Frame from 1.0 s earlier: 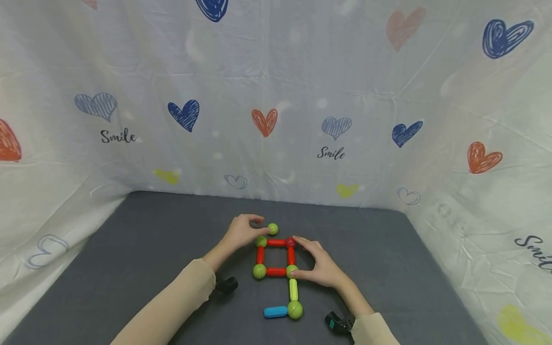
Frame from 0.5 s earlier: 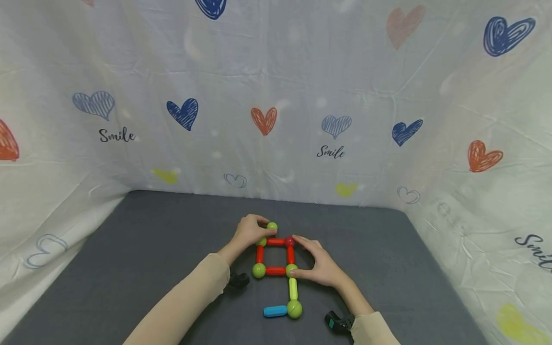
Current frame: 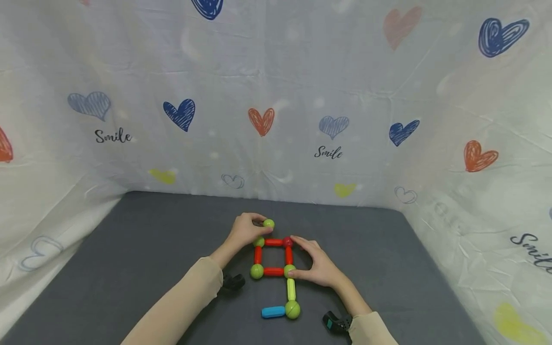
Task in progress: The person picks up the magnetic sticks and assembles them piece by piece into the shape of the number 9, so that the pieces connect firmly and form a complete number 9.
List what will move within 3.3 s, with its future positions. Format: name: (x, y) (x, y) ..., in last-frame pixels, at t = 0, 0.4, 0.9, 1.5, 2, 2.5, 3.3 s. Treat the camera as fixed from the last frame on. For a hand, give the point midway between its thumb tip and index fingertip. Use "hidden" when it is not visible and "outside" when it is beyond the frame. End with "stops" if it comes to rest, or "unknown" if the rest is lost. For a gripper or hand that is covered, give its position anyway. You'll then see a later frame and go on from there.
green magnetic ball: (268, 225) (255, 227) (253, 280) (254, 308) stops
left hand: (268, 225) (255, 228) (253, 283) (256, 310) stops
right hand: (287, 254) (287, 255) (287, 255) (288, 255) (288, 264) (278, 315) (277, 312)

